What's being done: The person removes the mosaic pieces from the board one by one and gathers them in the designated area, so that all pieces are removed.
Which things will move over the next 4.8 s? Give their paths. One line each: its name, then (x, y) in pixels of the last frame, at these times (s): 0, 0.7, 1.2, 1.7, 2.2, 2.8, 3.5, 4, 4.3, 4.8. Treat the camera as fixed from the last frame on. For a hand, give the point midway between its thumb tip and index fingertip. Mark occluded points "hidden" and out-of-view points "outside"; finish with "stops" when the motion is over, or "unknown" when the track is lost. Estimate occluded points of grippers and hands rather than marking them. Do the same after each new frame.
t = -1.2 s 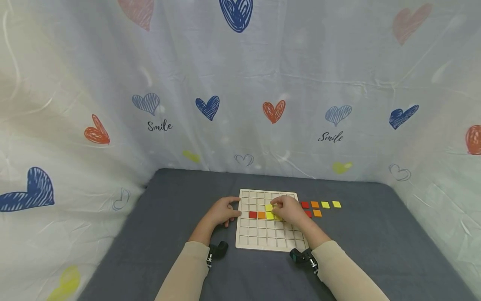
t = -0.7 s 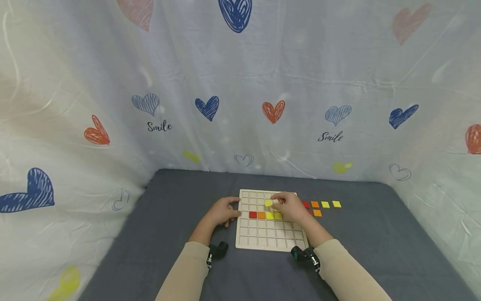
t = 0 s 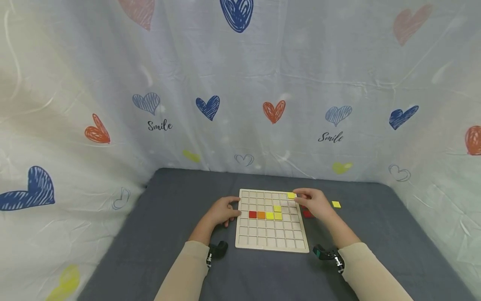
bright yellow square tile: (292, 196) (325, 204) (328, 214) stops
right hand: (292, 195) (326, 204) (330, 214) (330, 213) (321, 201) (299, 192) (279, 205) (278, 209) (277, 207) (281, 201)

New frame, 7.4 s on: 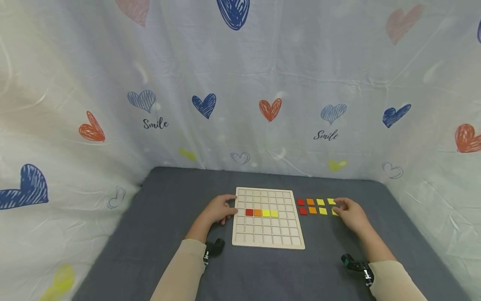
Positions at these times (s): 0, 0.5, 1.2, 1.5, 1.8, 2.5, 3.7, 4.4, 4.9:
red square tile: (249, 212) (249, 212) (249, 212) (249, 212) (249, 212) (249, 211) (252, 205) (295, 195) (307, 212)
right hand: (333, 205) (309, 195) (265, 201) (252, 207) (248, 213) (249, 211) (252, 206) (294, 195) (307, 214)

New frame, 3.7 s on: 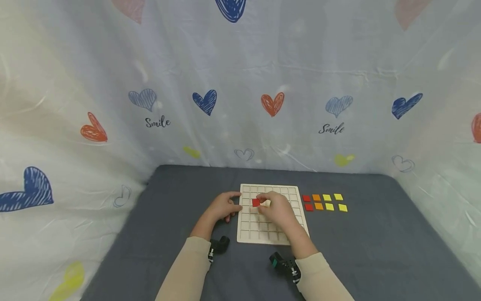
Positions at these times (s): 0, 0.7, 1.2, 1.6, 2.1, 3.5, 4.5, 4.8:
red square tile: (256, 202) (299, 192) (312, 209) (312, 217) stops
orange square tile: (262, 209) (262, 209) (262, 209) (262, 209) (262, 209) (263, 209) (289, 192) (309, 193)
right hand: (256, 203) (299, 192) (312, 211) (313, 218) (306, 208) (265, 210) (290, 192) (310, 194)

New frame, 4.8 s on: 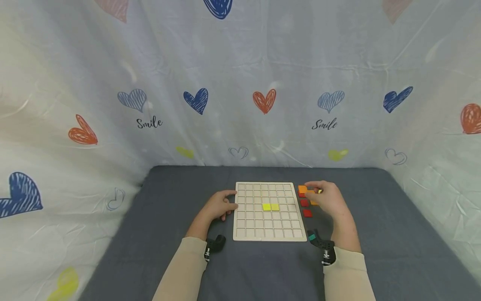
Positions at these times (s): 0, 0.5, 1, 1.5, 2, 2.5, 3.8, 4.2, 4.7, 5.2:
orange square tile: (303, 189) (320, 207) (318, 212) stops
bright yellow square tile: (267, 207) (267, 207) (267, 207) (267, 207) (267, 207) (266, 206) (269, 196) (293, 187) (330, 195) (331, 210)
right hand: (304, 190) (322, 209) (320, 211) (305, 191) (274, 193) (266, 207) (269, 196) (293, 189) (330, 196) (333, 210)

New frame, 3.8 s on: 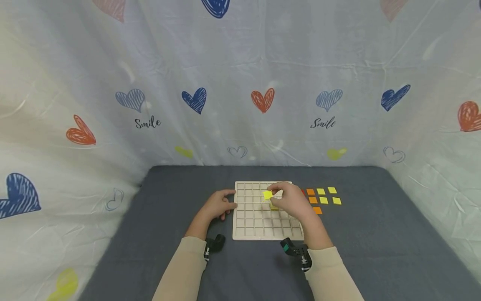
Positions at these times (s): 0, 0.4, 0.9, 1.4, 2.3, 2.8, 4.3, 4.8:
bright yellow square tile: (268, 195) (292, 186) (329, 193) (329, 208) stops
pale yellow square tile: (274, 207) (274, 207) (274, 207) (274, 207) (274, 207) (274, 207) (308, 187) (340, 199)
right hand: (268, 195) (292, 188) (329, 194) (332, 209) (300, 194) (277, 203) (309, 187) (342, 199)

